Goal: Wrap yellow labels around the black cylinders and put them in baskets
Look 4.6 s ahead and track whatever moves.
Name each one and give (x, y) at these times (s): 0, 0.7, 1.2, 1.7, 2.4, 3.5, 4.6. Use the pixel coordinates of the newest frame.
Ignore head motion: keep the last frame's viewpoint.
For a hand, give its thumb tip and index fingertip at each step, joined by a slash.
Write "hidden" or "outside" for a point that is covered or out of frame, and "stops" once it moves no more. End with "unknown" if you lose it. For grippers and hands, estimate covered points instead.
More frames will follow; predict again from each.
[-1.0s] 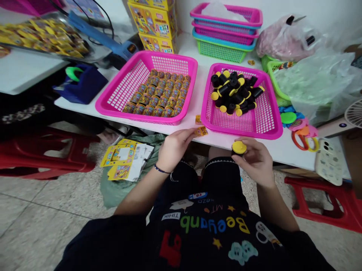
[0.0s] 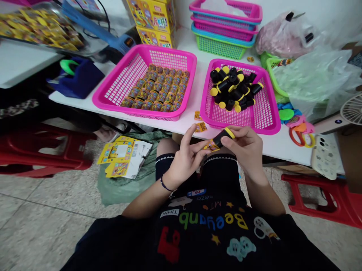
black cylinder with yellow cap: (223, 137) (217, 149) (215, 144) (212, 141) (208, 152) (204, 138) hidden
yellow printed label: (210, 148) (202, 154) (205, 150) (208, 145) hidden hidden hidden
left hand: (210, 151)/(194, 123) (217, 161)/(212, 144) (219, 156)/(209, 141) (222, 154)/(205, 117) (226, 164)/(223, 126) (212, 144)/(207, 129) (171, 59)/(163, 49)
right hand: (221, 139)/(232, 139) (216, 159)/(222, 147) (217, 152)/(217, 144) (210, 151)/(211, 139) (205, 162)/(208, 153) (213, 153)/(215, 142) (259, 134)/(254, 132)

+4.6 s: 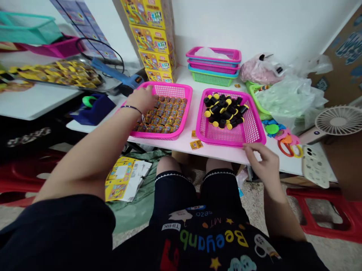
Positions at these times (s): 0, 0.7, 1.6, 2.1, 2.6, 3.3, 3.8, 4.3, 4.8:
black cylinder with yellow cap: hidden (233, 127) (231, 155) (225, 156) (216, 161) (209, 166) (207, 168) stops
yellow printed label: (196, 145) (199, 148) (208, 161) (213, 165) (206, 163) (202, 169) (202, 171) hidden hidden
left hand: (171, 92)/(165, 85) (193, 157)/(202, 154) (208, 162)/(209, 156) (211, 166)/(215, 155) (211, 167)/(215, 156) (215, 176)/(213, 159) (216, 178)/(210, 154) (218, 180)/(215, 152) (217, 175)/(213, 147)
right hand: (246, 147)/(242, 146) (230, 132)/(227, 127) (229, 160)/(232, 148) (229, 156)/(224, 147) (214, 168)/(216, 153) (215, 171)/(212, 165) (204, 179)/(204, 166) (202, 180)/(202, 173) (202, 178)/(203, 172)

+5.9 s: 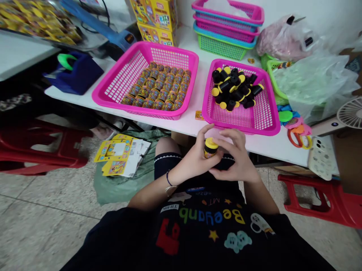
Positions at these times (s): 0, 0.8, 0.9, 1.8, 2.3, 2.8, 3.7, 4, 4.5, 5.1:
black cylinder with yellow cap: (210, 148) (211, 147) (209, 146) (204, 149) (207, 155) (213, 144) (187, 64) hidden hidden hidden
left hand: (221, 155)/(214, 125) (212, 153)/(209, 125) (212, 152)/(209, 123) (218, 154)/(215, 122) (219, 165)/(226, 131) (221, 151)/(218, 133) (194, 71)/(189, 69) (191, 73)/(190, 72) (195, 107)/(197, 111) (196, 123)/(200, 125)
right hand: (211, 165)/(213, 142) (210, 151)/(210, 142) (211, 152)/(209, 139) (201, 159)/(200, 151) (210, 166)/(205, 161) (210, 153)/(214, 143) (251, 154)/(251, 152) (252, 129)/(250, 128) (231, 94)/(228, 79) (243, 105)/(247, 93)

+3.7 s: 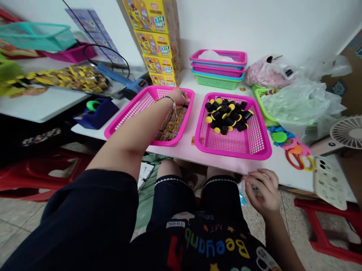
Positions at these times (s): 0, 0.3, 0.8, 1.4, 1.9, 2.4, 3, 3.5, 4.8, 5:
black cylinder with yellow cap: hidden hidden hidden (234, 125) (237, 162) (229, 167) (221, 178) (215, 185) (201, 185) (203, 180)
yellow printed label: (193, 140) (193, 140) hidden hidden (193, 141) (205, 176) (205, 182) (201, 188) (199, 200) hidden
left hand: (190, 103)/(186, 101) (188, 105)/(188, 104) (188, 136)/(191, 138) (192, 147)/(197, 149) (187, 152)/(195, 146) (204, 176)/(201, 168) (203, 182)/(211, 171) (211, 197)/(213, 178) (214, 195)/(214, 163) (216, 192)/(214, 157)
right hand: (247, 179)/(244, 178) (241, 154)/(238, 154) (224, 119)/(220, 107) (230, 132)/(234, 121) (234, 168)/(236, 155) (228, 173)/(234, 157) (221, 184)/(223, 167) (214, 194)/(214, 176) (204, 194)/(198, 178) (202, 191)/(195, 183)

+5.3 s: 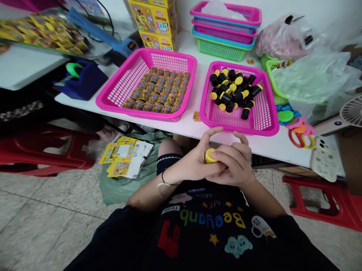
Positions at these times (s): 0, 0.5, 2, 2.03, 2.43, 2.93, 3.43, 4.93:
black cylinder with yellow cap: hidden hidden (244, 112) (242, 112) (255, 107) (252, 154) (235, 145) (217, 153)
yellow printed label: (197, 116) (197, 116) (197, 116) (197, 116) (196, 117) (195, 118) (208, 151) (206, 156)
left hand: (225, 170)/(226, 129) (221, 169)/(227, 128) (197, 131)/(198, 134) (197, 132)/(199, 135) (195, 122)/(200, 124) (190, 127)/(197, 124) (210, 151)/(207, 149) (216, 165)/(214, 138)
right hand: (206, 165)/(205, 160) (205, 168)/(205, 162) (240, 112)/(240, 110) (238, 113)/(239, 111) (250, 111)/(252, 99) (249, 160)/(254, 148) (232, 153)/(242, 145) (218, 156)/(219, 150)

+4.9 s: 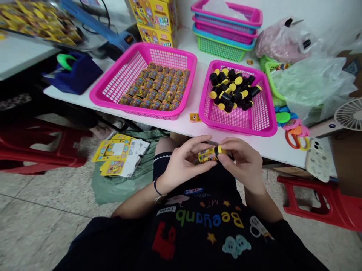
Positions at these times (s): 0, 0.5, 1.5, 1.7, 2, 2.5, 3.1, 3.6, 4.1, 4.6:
black cylinder with yellow cap: (217, 153) (216, 154) (215, 148) (205, 148) (204, 151) (202, 154) (205, 156) (220, 129) hidden hidden
left hand: (215, 165)/(214, 138) (217, 164)/(210, 136) (212, 159)/(210, 143) (214, 160)/(203, 132) (216, 161)/(208, 135) (215, 161)/(210, 135) (220, 171)/(224, 137) (226, 135)/(218, 130) unknown
right hand: (218, 155)/(219, 149) (215, 162)/(216, 147) (215, 163)/(221, 142) (203, 167)/(209, 147) (207, 161)/(204, 145) (202, 164)/(195, 159) (207, 165)/(204, 159) (226, 155)/(230, 147) (254, 155)/(251, 152) (226, 101)/(225, 96)

